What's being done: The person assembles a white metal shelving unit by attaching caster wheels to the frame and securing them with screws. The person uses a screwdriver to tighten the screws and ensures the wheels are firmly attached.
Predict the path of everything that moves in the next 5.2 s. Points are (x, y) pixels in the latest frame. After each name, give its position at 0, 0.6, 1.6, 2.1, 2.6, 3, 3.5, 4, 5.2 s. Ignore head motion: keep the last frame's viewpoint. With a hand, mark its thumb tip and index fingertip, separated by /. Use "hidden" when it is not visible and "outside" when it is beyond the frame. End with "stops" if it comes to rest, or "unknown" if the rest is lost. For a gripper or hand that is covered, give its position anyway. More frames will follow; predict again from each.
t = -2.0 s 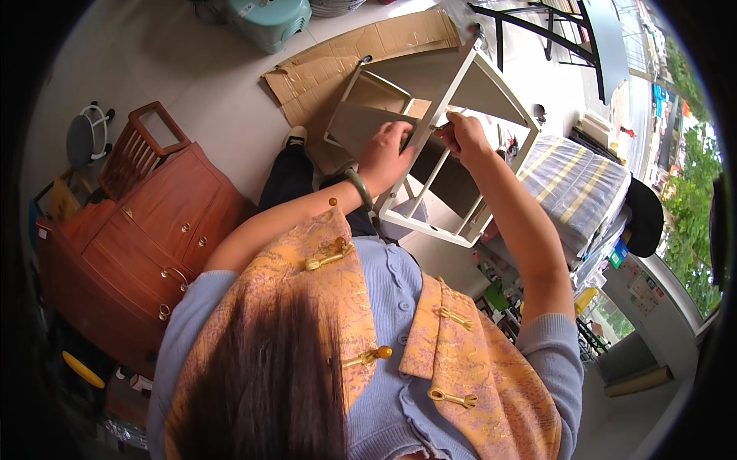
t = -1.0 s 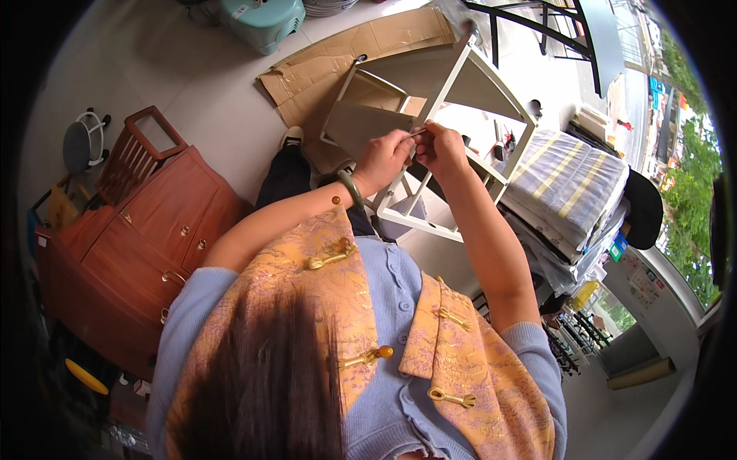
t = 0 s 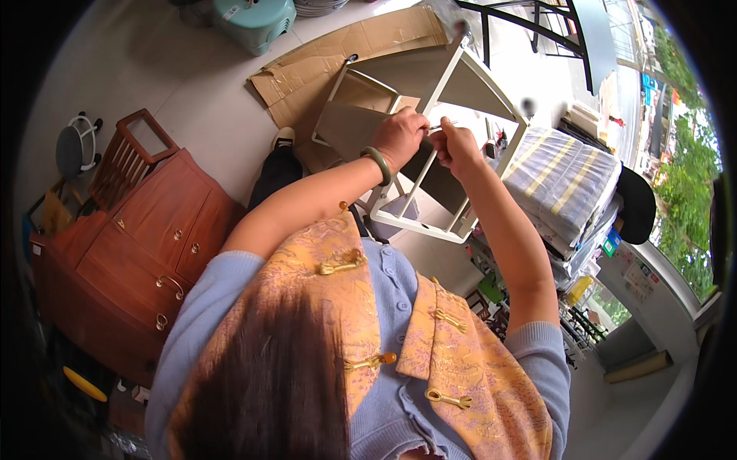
small metal hex key: (435, 129) (413, 130) (428, 120) (425, 128) (413, 140) (408, 132) (428, 122) (392, 200) (387, 195)
left hand: (425, 132)/(426, 125) (408, 126)/(406, 124) (427, 127)/(427, 123) (403, 158)/(394, 147) (403, 160)/(393, 146) (403, 154)/(393, 147) (394, 169)/(380, 168) (378, 190)/(375, 183) (377, 191)/(376, 180)
right hand: (441, 123)/(435, 138) (424, 125)/(418, 132) (433, 111)/(446, 100) (431, 132)/(437, 133) (424, 120)/(414, 131) (423, 117)/(410, 124) (448, 107)/(430, 118) (396, 205)/(398, 204) (393, 207)/(392, 202)

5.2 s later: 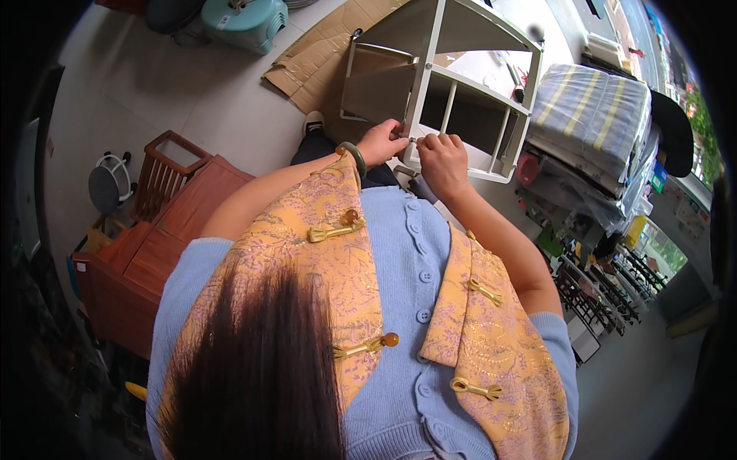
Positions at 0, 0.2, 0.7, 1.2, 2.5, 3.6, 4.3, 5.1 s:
small metal hex key: (416, 140) (414, 140) (398, 149) (414, 128) (403, 133) (424, 127) (414, 131) (409, 152)
left hand: (407, 141)/(405, 132) (407, 141)/(405, 132) (390, 142)/(390, 145) (414, 107)/(402, 117) (404, 146)/(400, 144) (410, 136)/(408, 126) (409, 144)/(403, 134) (409, 155)/(405, 151)
right hand: (425, 151)/(423, 146) (425, 150)/(423, 143) (414, 138)/(408, 144) (424, 136)/(423, 128) (409, 133)/(406, 122) (446, 132)/(448, 128) (414, 136)/(419, 144) (415, 144)/(418, 136)

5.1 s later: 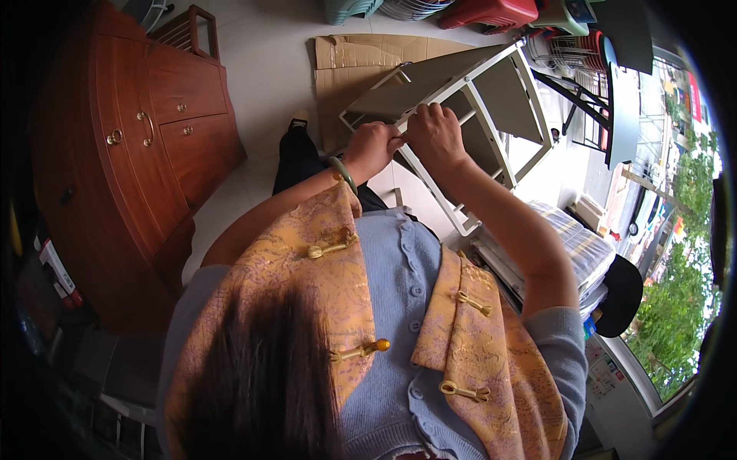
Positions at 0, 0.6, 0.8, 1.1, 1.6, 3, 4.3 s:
small metal hex key: (401, 136) (433, 118) (425, 118) (409, 119) (403, 132) (411, 122) (405, 140)
left hand: (398, 138)/(397, 134) (419, 124)/(418, 116) (419, 121)/(417, 116) (410, 120)/(411, 114) (400, 136)/(398, 142) (411, 127)/(407, 116) (411, 139)/(412, 155)
right hand: (411, 132)/(418, 128) (435, 110)/(440, 120) (430, 119)/(440, 120) (412, 118)/(417, 125) (414, 124)/(423, 124) (419, 126)/(431, 119) (417, 141)/(425, 133)

